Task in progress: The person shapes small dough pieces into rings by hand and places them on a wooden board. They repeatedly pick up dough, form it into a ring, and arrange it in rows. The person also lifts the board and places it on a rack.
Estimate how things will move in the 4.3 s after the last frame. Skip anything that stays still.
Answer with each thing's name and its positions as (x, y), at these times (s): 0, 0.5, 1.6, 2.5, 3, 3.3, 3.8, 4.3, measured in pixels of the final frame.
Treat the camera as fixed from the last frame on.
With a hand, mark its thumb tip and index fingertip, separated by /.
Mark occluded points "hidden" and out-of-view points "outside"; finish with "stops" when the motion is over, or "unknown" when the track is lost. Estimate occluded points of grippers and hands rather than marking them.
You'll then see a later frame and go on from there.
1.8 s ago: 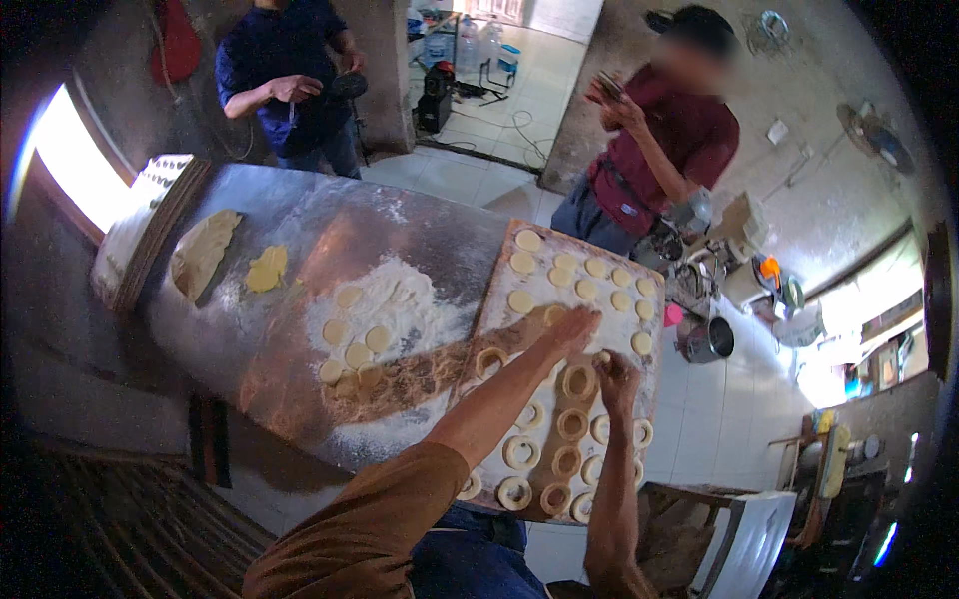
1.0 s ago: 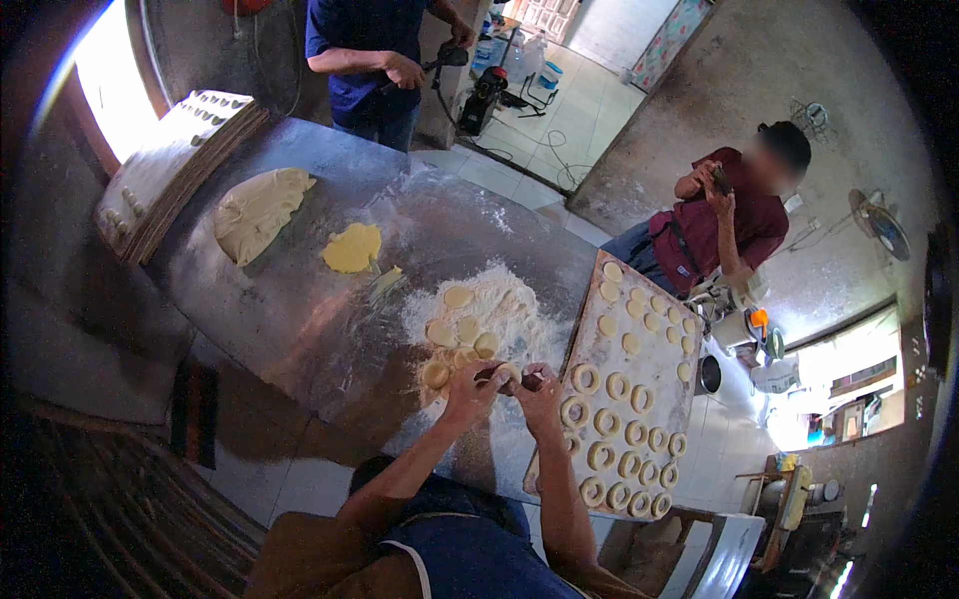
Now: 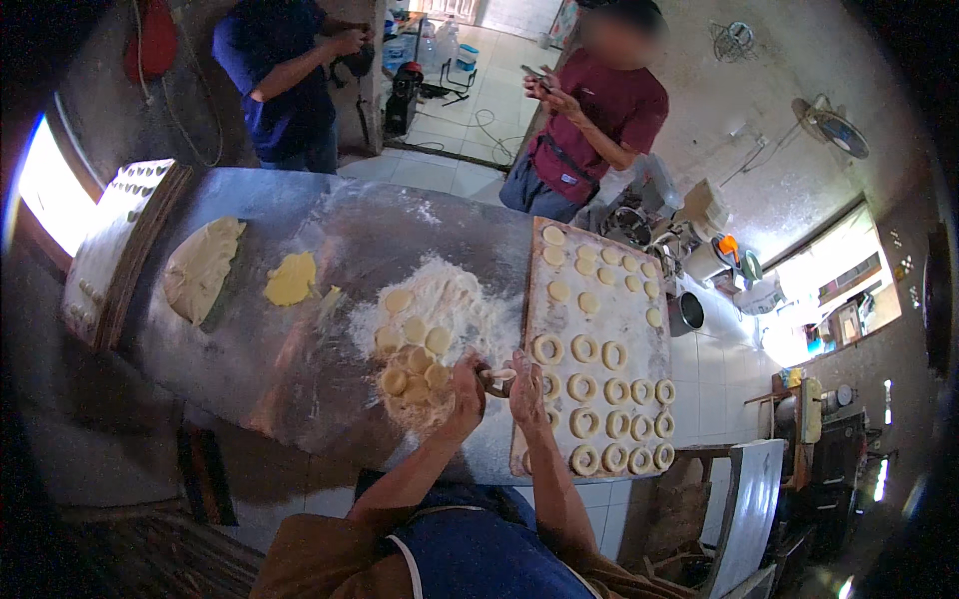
small dough piece: (499, 374) (557, 374) (643, 359) stops
small dough piece: (653, 317) (653, 317) (653, 317) (484, 377) (464, 389) (450, 401) (459, 391) (486, 385)
left hand: (477, 356)/(485, 354) (538, 355)/(550, 367) (620, 354)/(621, 343) (461, 414)/(455, 407) (460, 392)/(455, 382) (446, 397)/(447, 379) (438, 384)/(433, 370) (462, 364)/(466, 357)
right hand: (524, 348)/(497, 369) (566, 361)/(557, 387) (642, 346)/(656, 329) (482, 368)/(488, 355) (467, 396)/(481, 378) (451, 410)/(456, 384) (478, 368)/(462, 390) (505, 364)/(490, 385)

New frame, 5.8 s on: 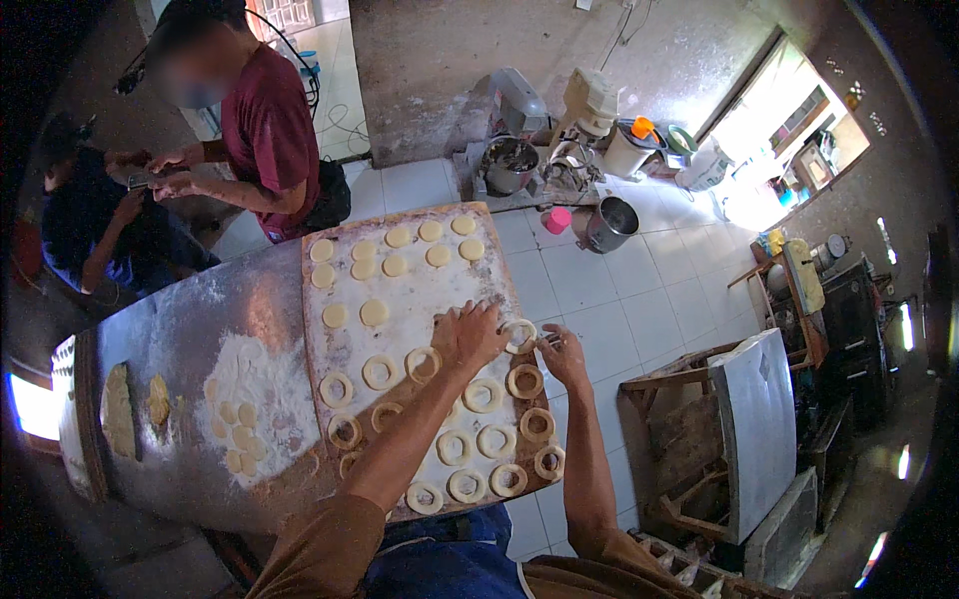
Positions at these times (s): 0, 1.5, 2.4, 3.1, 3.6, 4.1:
small dough piece: (334, 316) (298, 404) (239, 440) (270, 443) (307, 425) (330, 408)
small dough piece: (375, 311) (328, 357) hidden hidden (266, 448) (266, 448)
left hand: (507, 329)/(493, 308) (316, 404)/(301, 390) (249, 436)/(238, 420) (264, 427)/(264, 419) (290, 405)/(309, 400) (311, 385)/(335, 378)
right hand: (538, 343)/(544, 330) (330, 362)/(335, 343) (259, 439)/(258, 413) (283, 417)/(296, 415) (310, 396)/(322, 420) (335, 385)/(350, 408)

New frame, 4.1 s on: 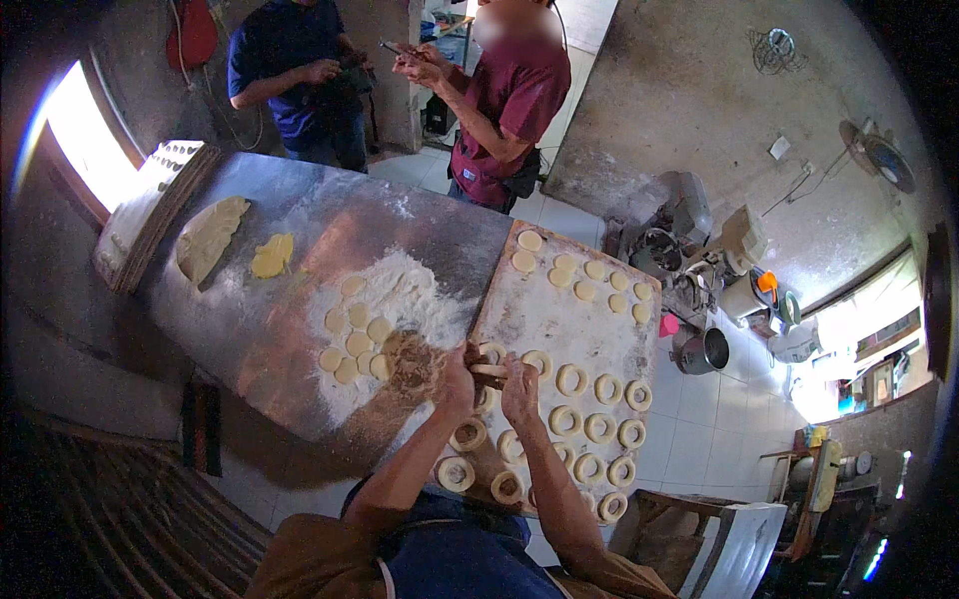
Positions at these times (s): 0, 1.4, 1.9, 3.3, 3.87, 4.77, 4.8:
small dough piece: (489, 370) (499, 317) stops
small dough piece: (379, 329) (381, 331) (375, 341) (390, 360) (467, 369) (539, 328) (539, 328)
left hand: (467, 341)/(488, 347) (373, 335)/(370, 320) (377, 345)/(381, 340) (376, 333)/(394, 346) (454, 339)/(472, 344) (467, 357)/(461, 338) (453, 372)/(447, 351)
right hand: (505, 353)/(493, 379) (468, 383)/(473, 362) (387, 349)/(394, 342) (413, 342)/(404, 365) (489, 357)/(475, 362) (540, 363)/(548, 343) (537, 365)/(543, 346)

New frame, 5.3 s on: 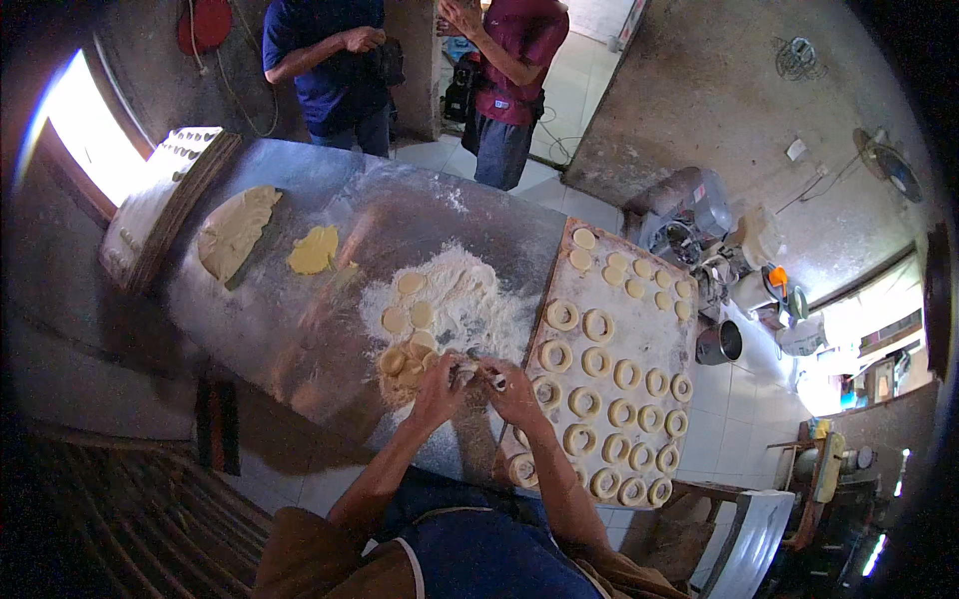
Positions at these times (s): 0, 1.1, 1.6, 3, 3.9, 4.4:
small dough piece: (469, 368) (440, 369) (485, 369) (638, 340) stops
small dough piece: (426, 363) (426, 363) (426, 363) (426, 363) (451, 378) (449, 389)
left hand: (462, 377)/(460, 358) (428, 354)/(436, 351) (464, 342)/(477, 354) (502, 383)/(493, 367) (439, 380)/(442, 368) (442, 405)/(445, 371)
right hand: (481, 377)/(486, 359) (457, 350)/(450, 380) (507, 355)/(496, 367) (631, 362)/(640, 345) (449, 381)/(464, 363) (459, 379)/(459, 353)

